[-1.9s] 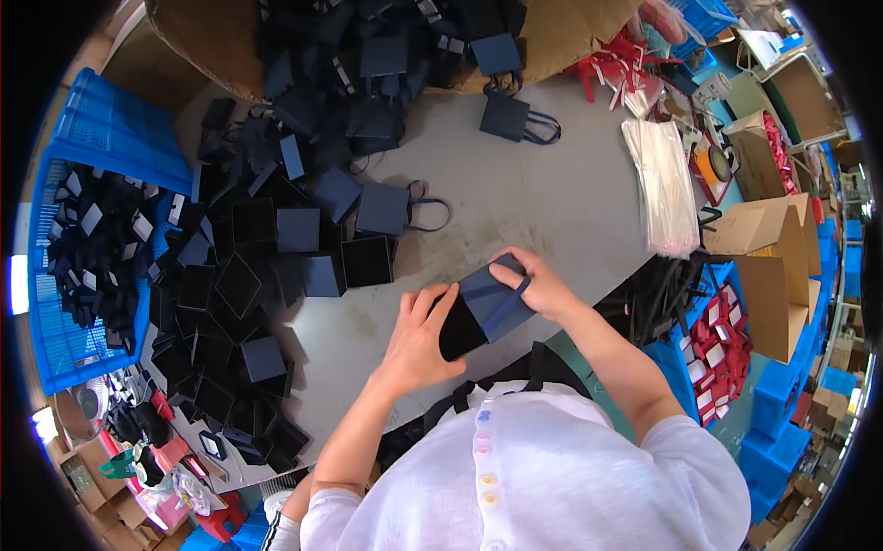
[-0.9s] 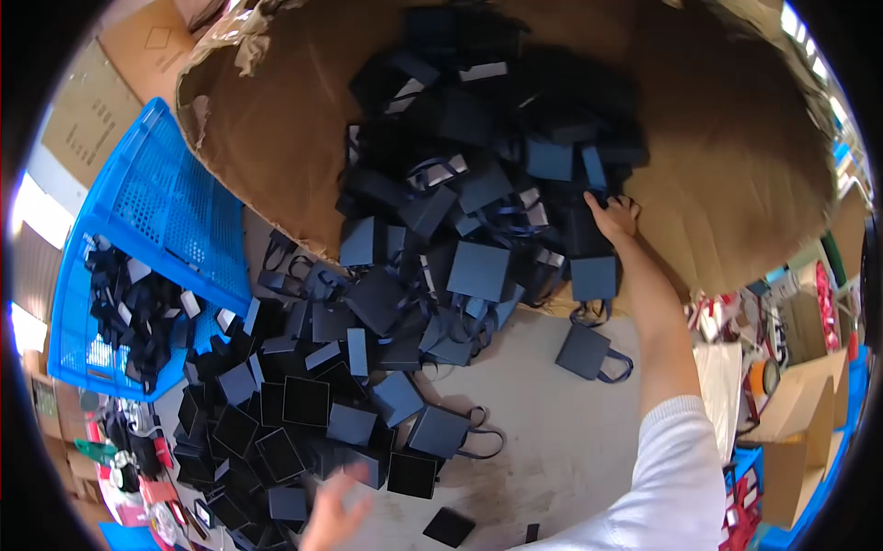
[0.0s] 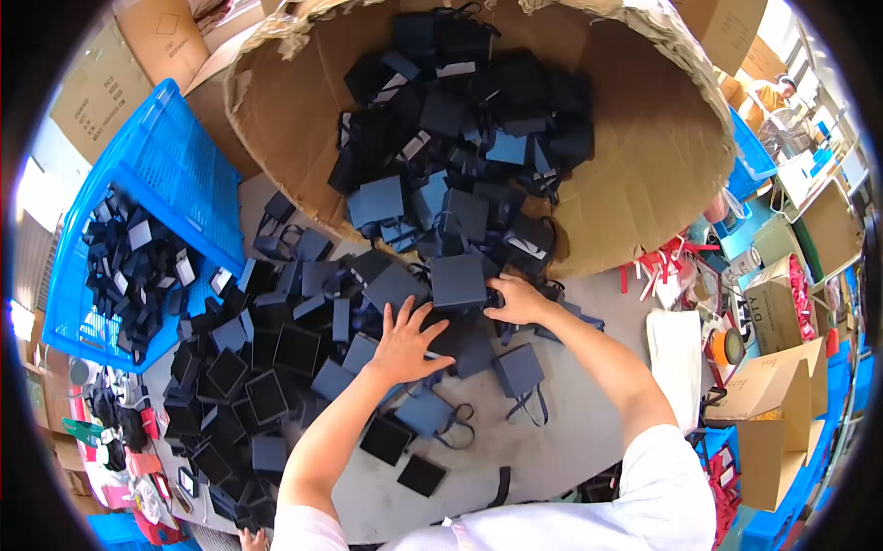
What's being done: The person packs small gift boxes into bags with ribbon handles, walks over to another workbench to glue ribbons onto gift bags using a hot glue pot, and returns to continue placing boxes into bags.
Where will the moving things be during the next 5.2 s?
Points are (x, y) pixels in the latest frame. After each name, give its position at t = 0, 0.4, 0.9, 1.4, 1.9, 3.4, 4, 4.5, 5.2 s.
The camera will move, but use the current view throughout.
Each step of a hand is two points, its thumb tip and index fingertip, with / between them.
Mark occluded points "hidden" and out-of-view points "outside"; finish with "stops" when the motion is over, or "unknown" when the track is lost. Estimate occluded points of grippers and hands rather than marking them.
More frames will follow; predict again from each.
navy gift bag with ribbon handles: (422, 410) (422, 410) (422, 410) (418, 455) (436, 455) (488, 392) (488, 407) (484, 438) hidden
small black box tray: (385, 439) (388, 440) (362, 465) (366, 461) (366, 461) (372, 461) (399, 495) (440, 538) hidden
bunch of navy gift bags: (462, 292) (455, 303) (456, 310) (449, 326) stops
left hand: (451, 362)/(448, 324) (400, 469)/(392, 454) (429, 508)/(362, 484) (417, 532)/(355, 492) (415, 523)/(347, 501) (410, 449)/(365, 456) (415, 496)/(372, 465) (449, 533)/(435, 489) outside/(366, 539)
right hand: (494, 310)/(486, 287) (487, 329)/(474, 287) (413, 447)/(403, 411) (399, 501)/(388, 479) (373, 458)/(369, 459) (454, 410)/(443, 412) (513, 415)/(512, 408) (479, 455)/(480, 446) (438, 462)/(402, 448)

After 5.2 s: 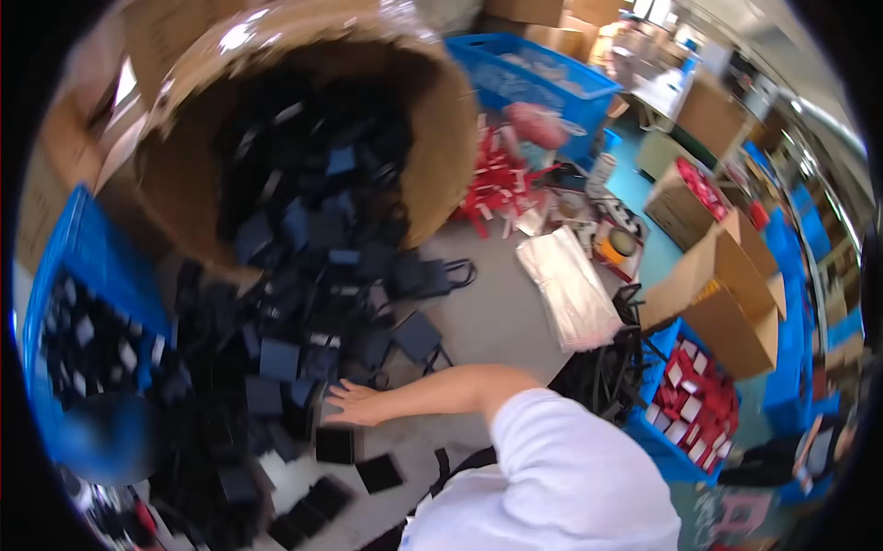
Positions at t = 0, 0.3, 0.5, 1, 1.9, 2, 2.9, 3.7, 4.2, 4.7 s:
navy gift bag with ribbon handles: hidden hidden (342, 466) (445, 441) (368, 425) (368, 424) (393, 423) (389, 481) hidden hidden
small black box tray: hidden hidden hidden hidden (332, 486) (341, 484) (345, 472) hidden hidden hidden
navy gift bag with ribbon handles: (417, 336) (417, 336) (417, 336) (417, 336) (417, 336) (417, 336) (417, 336) (417, 336) (414, 340) (398, 478)

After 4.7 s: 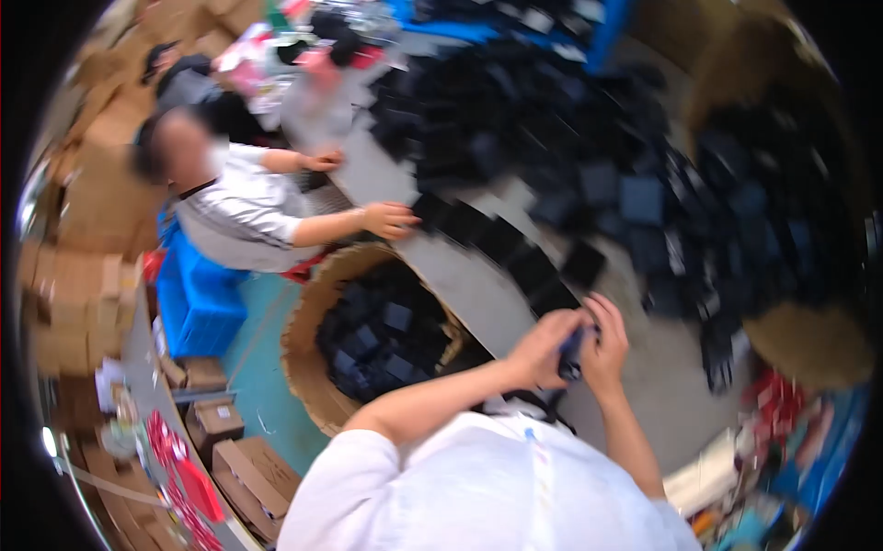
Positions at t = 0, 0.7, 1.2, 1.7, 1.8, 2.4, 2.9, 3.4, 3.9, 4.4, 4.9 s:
navy gift bag with ribbon handles: (573, 351) (636, 358) (630, 346) (622, 343) (619, 343) hidden hidden hidden hidden hidden hidden
small black box tray: (555, 300) (568, 310) (613, 292) (610, 327) (609, 329) hidden hidden hidden hidden hidden hidden
navy gift bag with ribbon handles: hidden hidden hidden hidden hidden hidden (621, 325) (620, 344) (654, 339) (669, 349) (661, 345)
small black box tray: hidden hidden hidden (568, 289) (568, 289) (568, 289) (568, 289) (568, 289) (592, 321) (594, 335) (563, 298)
left hand: (577, 374)/(587, 312) (554, 332)/(594, 301) (589, 323)/(619, 265) (591, 348)/(624, 297) (589, 355)/(621, 299) (477, 327)/(474, 299) (609, 348)/(625, 281) (602, 368)/(616, 299) (584, 342)/(608, 295) (577, 349)/(614, 333) (543, 327)/(577, 273)
right hand: (598, 320)/(599, 300) (667, 337)/(644, 338) (658, 325)/(656, 328) (654, 318)/(644, 321) (650, 317)/(642, 321) (683, 254)/(689, 228) (641, 303)/(640, 288) (639, 322)/(626, 314) (680, 325)/(682, 321) (703, 340)/(695, 336) (692, 337)/(683, 333)

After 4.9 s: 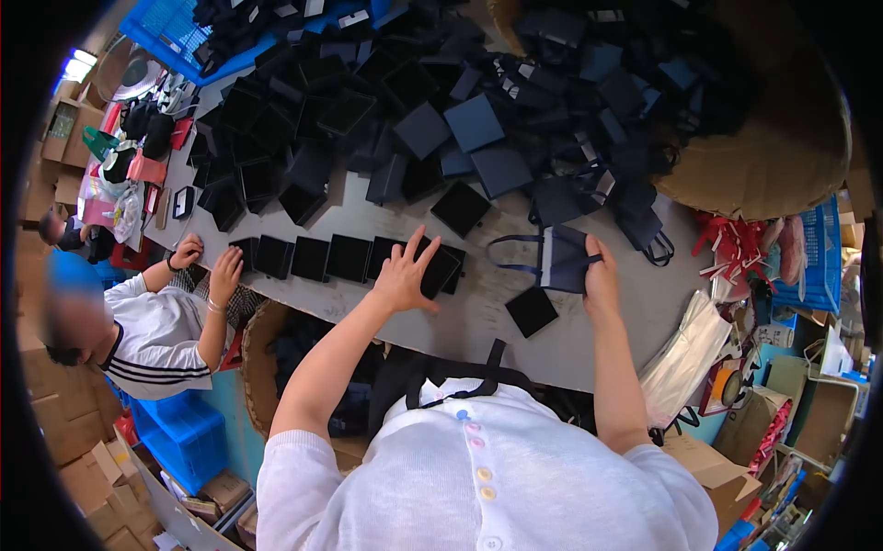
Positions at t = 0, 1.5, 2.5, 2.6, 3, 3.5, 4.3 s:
navy gift bag with ribbon handles: (566, 259) (483, 281) hidden hidden hidden hidden hidden
small black box tray: (437, 269) (434, 292) hidden hidden hidden hidden hidden
navy gift bag with ribbon handles: (557, 200) (557, 200) (551, 201) (550, 201) (454, 271) (437, 282) (478, 293)
left hand: (436, 305)/(438, 236) (438, 323)/(428, 259) (347, 368)/(330, 344) (375, 355)/(360, 326) (488, 312)/(444, 241) (476, 308)/(432, 256) (505, 326)/(447, 259)
right hand: (595, 236)/(586, 234) (497, 247)/(492, 246) (558, 220)/(538, 169) (555, 219)/(534, 164) (474, 322)/(467, 211) (458, 273)/(445, 247) (494, 242)/(480, 243)

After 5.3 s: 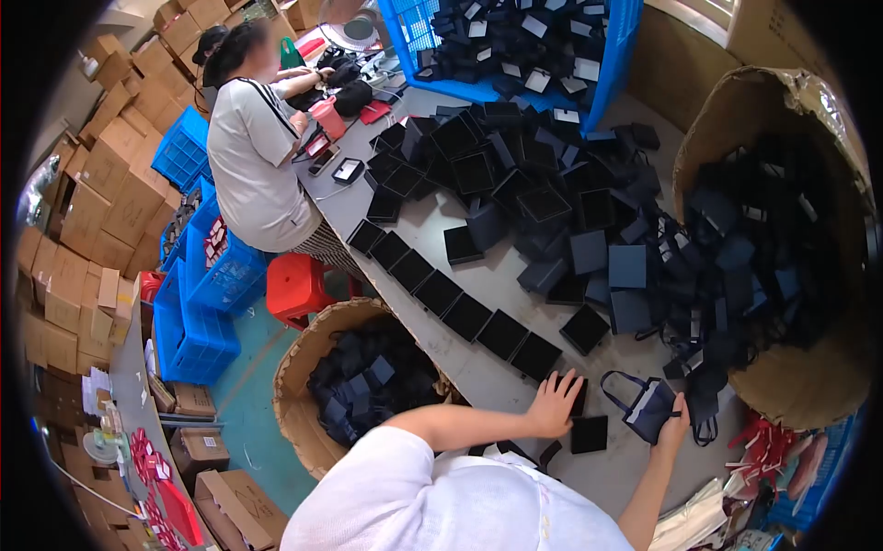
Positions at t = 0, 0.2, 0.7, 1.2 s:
left hand: (572, 416)/(589, 381) (583, 418)/(596, 383) (570, 413)/(579, 363) (575, 415)/(612, 366)
right hand: (687, 393)/(674, 391) (686, 390)/(672, 389) (687, 393)/(677, 389) (654, 377)/(643, 380)

